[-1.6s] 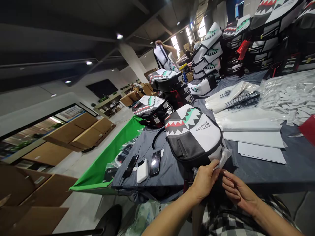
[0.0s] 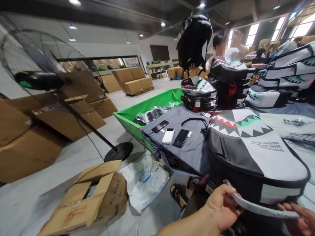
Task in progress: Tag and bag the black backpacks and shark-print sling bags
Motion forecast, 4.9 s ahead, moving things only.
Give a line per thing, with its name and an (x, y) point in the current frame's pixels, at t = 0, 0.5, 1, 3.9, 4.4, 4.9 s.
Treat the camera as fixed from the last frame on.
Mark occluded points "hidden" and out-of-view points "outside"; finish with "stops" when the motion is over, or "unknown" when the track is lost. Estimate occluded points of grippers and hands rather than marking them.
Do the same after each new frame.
black and white shark-print backpack: hidden hidden (235, 153) (223, 140) stops
red hang tag with barcode label: hidden hidden (286, 215) (245, 214) (232, 207) (247, 226)
small clear plastic bag: hidden hidden hidden hidden (260, 211) (265, 220)

